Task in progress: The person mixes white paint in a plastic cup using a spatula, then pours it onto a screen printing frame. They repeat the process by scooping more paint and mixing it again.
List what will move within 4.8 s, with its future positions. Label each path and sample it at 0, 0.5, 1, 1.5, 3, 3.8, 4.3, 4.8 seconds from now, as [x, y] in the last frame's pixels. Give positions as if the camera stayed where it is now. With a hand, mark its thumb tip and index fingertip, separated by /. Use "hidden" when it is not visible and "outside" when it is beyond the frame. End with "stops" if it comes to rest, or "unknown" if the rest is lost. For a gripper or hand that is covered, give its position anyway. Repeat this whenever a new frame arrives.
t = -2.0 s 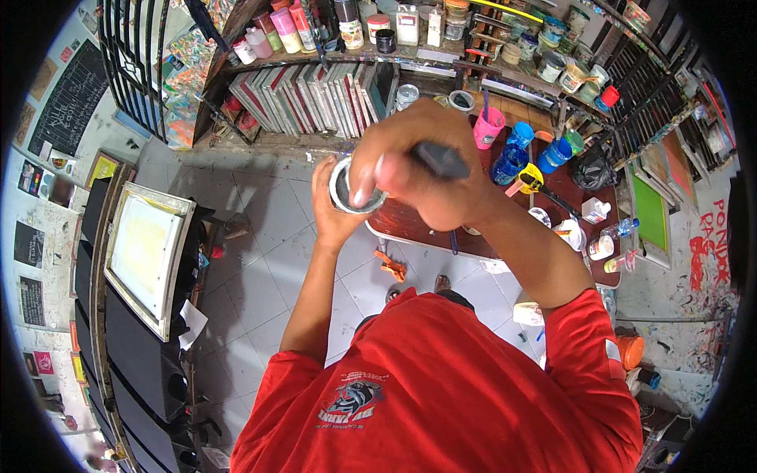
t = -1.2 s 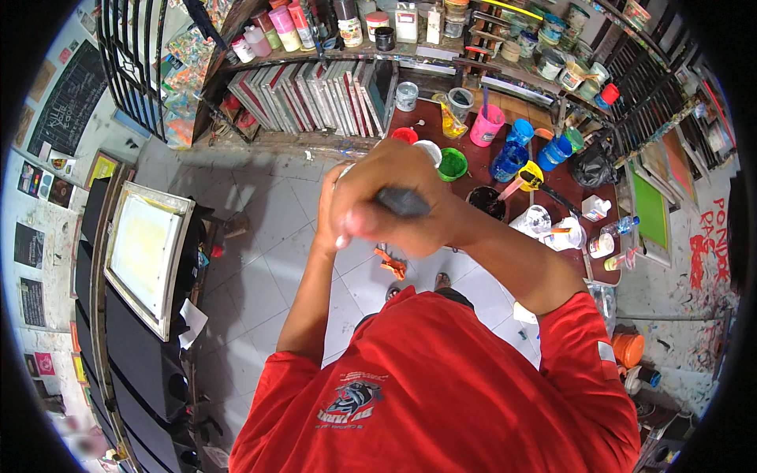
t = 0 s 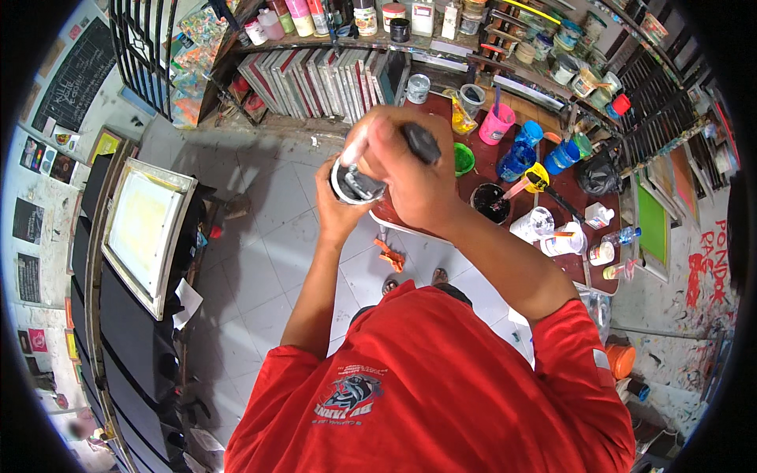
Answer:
small white mixing cup with gray paint: [355, 182] [341, 175] [359, 179] [360, 207] [180, 265] [161, 251] [148, 242] [140, 243]
black spatula: [405, 150] [403, 179] [432, 142] [363, 196] [101, 279] [109, 228] [112, 199] [90, 239]
left hand: [381, 193]/[333, 159] [378, 191]/[328, 156] [383, 195]/[341, 154] [380, 230]/[348, 185] [199, 273]/[167, 261] [174, 254]/[147, 255] [159, 237]/[139, 244] [151, 246]/[130, 241]
right hand: [373, 127]/[354, 159] [347, 182]/[346, 189] [384, 141]/[371, 166] [363, 197]/[358, 178] [92, 277]/[99, 265] [105, 226]/[110, 219] [100, 165]/[108, 175] [89, 241]/[89, 239]

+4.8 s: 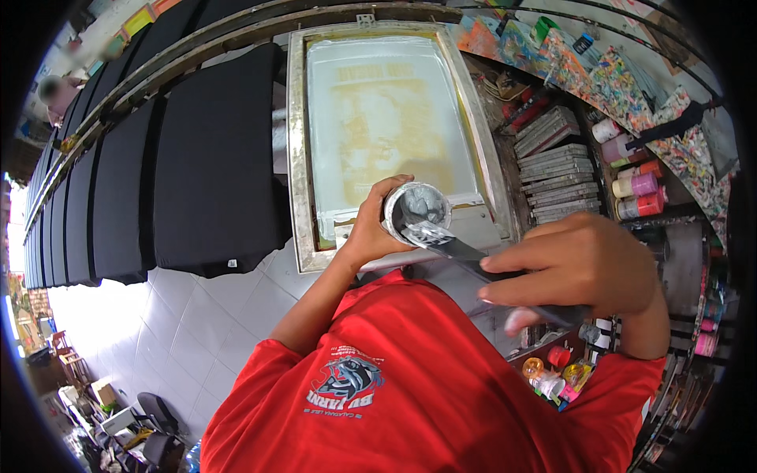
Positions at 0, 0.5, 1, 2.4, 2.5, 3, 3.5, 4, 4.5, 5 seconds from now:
small white mixing cup with gray paint: [416, 214] [380, 219] [362, 228] [349, 201] [346, 200] [354, 207] [350, 183] [345, 175] [369, 186] [404, 205]
black spatula: [487, 265] [463, 261] [428, 274] [421, 292] [422, 280] [437, 265] [452, 191] [441, 204] [434, 267] [500, 283]
left hand: [425, 244]/[402, 178] [400, 247]/[373, 182] [390, 240]/[344, 186] [375, 208]/[317, 161] [374, 211]/[320, 161] [376, 216]/[331, 155] [364, 176]/[316, 146] [358, 177]/[305, 145] [370, 198]/[338, 141] [393, 228]/[380, 159]
right hand: [513, 330]/[501, 293] [498, 339]/[481, 301] [457, 317]/[439, 292] [454, 348]/[461, 331] [463, 343]/[478, 329] [471, 317]/[467, 298] [475, 193]/[468, 189] [504, 199]/[481, 199] [461, 329]/[442, 301] [528, 335]/[514, 314]

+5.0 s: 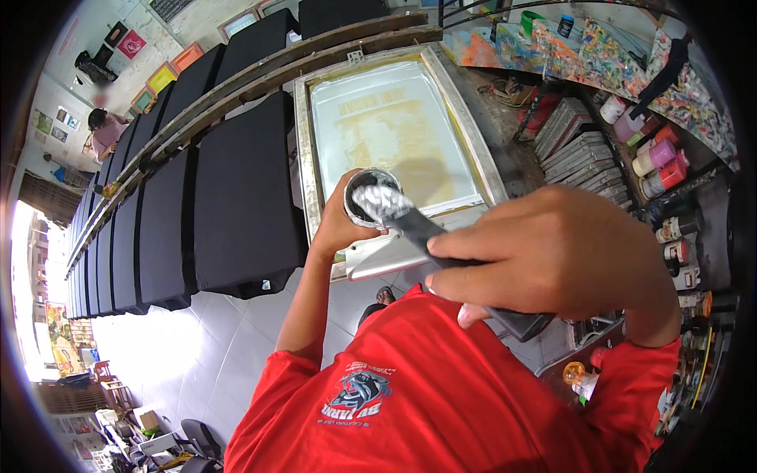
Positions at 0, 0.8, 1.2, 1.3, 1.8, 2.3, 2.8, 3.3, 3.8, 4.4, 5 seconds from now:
small white mixing cup with gray paint: [373, 199] [506, 304] [516, 412] [524, 420] [547, 409] [550, 393] stops
black spatula: [440, 246] [585, 465] [507, 463] [519, 467] [550, 447] [553, 430] stops
left hand: [390, 230]/[372, 171] [475, 313]/[497, 259] [491, 404]/[518, 380] [501, 411]/[526, 390] [526, 403]/[547, 383] [528, 388]/[548, 366] [494, 399]/[512, 378] outside outside outside outside
right hand: [481, 300]/[459, 276] [504, 394]/[525, 356] [465, 468]/[513, 452] outside/[503, 472] outside outside outside outside outside outside outside

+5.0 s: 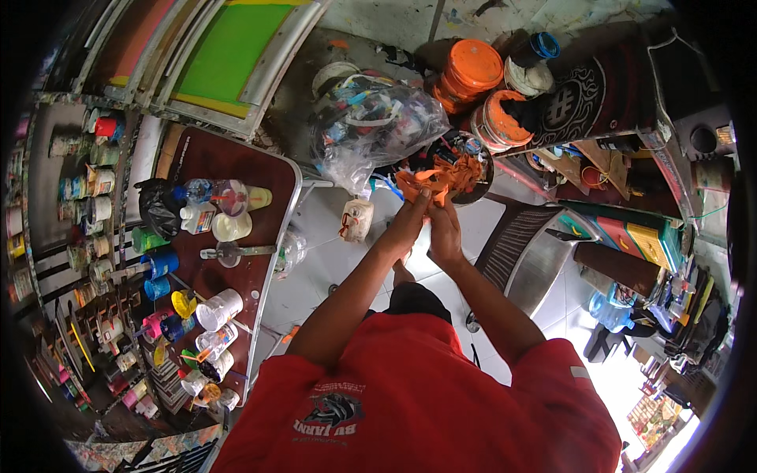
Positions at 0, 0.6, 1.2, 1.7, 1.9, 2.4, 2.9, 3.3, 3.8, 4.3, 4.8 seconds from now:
orange rag: [431, 182] [407, 206] [486, 190] [451, 184] stops
plastic tub of white paint: [216, 341] [216, 341] [216, 341] [216, 341] [216, 340] [210, 347] [216, 405] [221, 472] outside outside outside
yellow-handled spatula: [203, 354] [203, 354] [203, 354] [203, 354] [203, 354] [216, 343] [200, 424] outside outside outside outside
left hand: [425, 192]/[435, 187] [416, 233]/[410, 193] [325, 296]/[317, 292] [251, 330]/[233, 339] [249, 324]/[226, 330] [238, 324]/[220, 331] [244, 381]/[220, 378] [221, 449]/[214, 461] outside outside outside
right hand: [424, 206]/[421, 191] [423, 208]/[413, 202] [492, 154]/[502, 139] [308, 320]/[290, 295] [241, 367]/[220, 339] [217, 342]/[220, 334] [202, 413]/[202, 412] outside outside outside outside

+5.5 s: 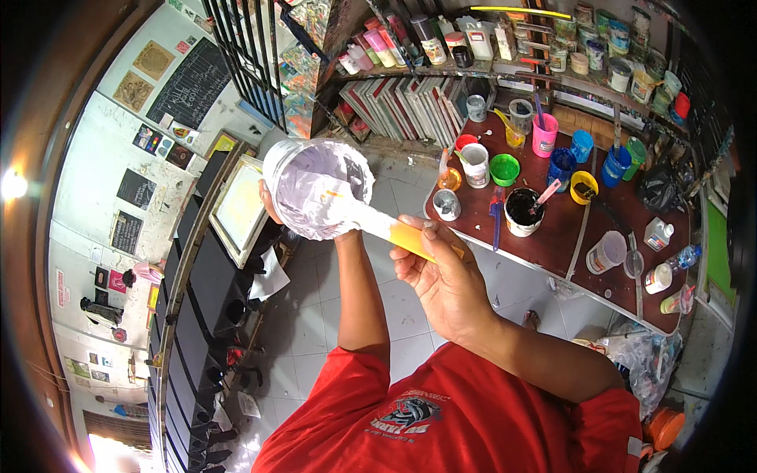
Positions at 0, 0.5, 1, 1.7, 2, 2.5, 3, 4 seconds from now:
plastic tub of white paint: [318, 187] [350, 189] [426, 217] [554, 251] [571, 244] [572, 235] [567, 244] [567, 248]
yellow-handled spatula: [390, 228] [430, 227] [501, 237] [618, 254] [627, 259] [610, 266] [605, 266] [573, 216]
left hand: [352, 175]/[283, 186] [374, 188]/[301, 189] [446, 237]/[397, 219] [551, 283]/[536, 238] [568, 271]/[558, 229] [571, 263]/[561, 227] [568, 267]/[559, 233] [465, 294]/[451, 287]
right hand: [433, 229]/[402, 220] [486, 237]/[460, 225] [563, 243]/[544, 238] [667, 278]/[656, 270] [664, 289]/[657, 281] [621, 300]/[621, 302] [616, 301]/[615, 302] [610, 245]/[602, 242]

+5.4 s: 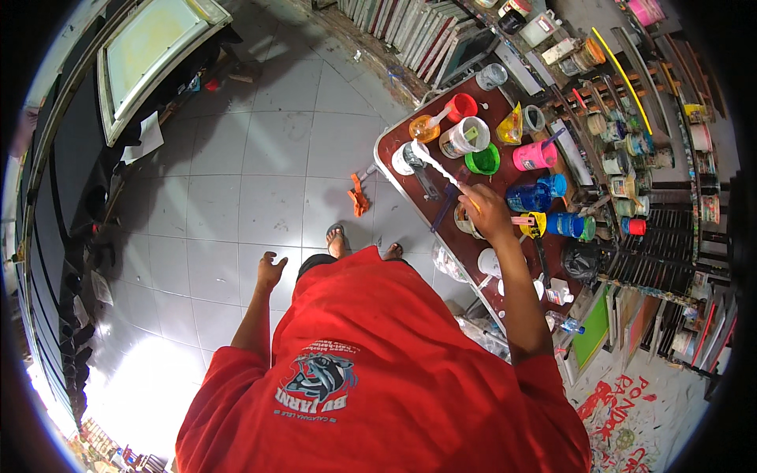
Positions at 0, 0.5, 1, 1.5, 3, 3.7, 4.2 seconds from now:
black spatula: [425, 182] [425, 182] [425, 182] [425, 182] [415, 172] [414, 171] [410, 175]
yellow-handled spatula: [448, 176] [446, 171] [450, 174] [453, 178] [439, 178] [428, 192] [439, 195]
left hand: [286, 259]/[273, 254] [285, 259]/[271, 255] [285, 263]/[272, 258] [355, 220]/[342, 188] [419, 177]/[419, 168] [412, 177]/[417, 168] [408, 182]/[413, 173]
right hand: [461, 200]/[460, 184] [461, 202]/[459, 186] [465, 205]/[462, 188] [470, 210]/[468, 196] [447, 216]/[449, 200] [429, 237]/[433, 219] [446, 244]/[451, 225]

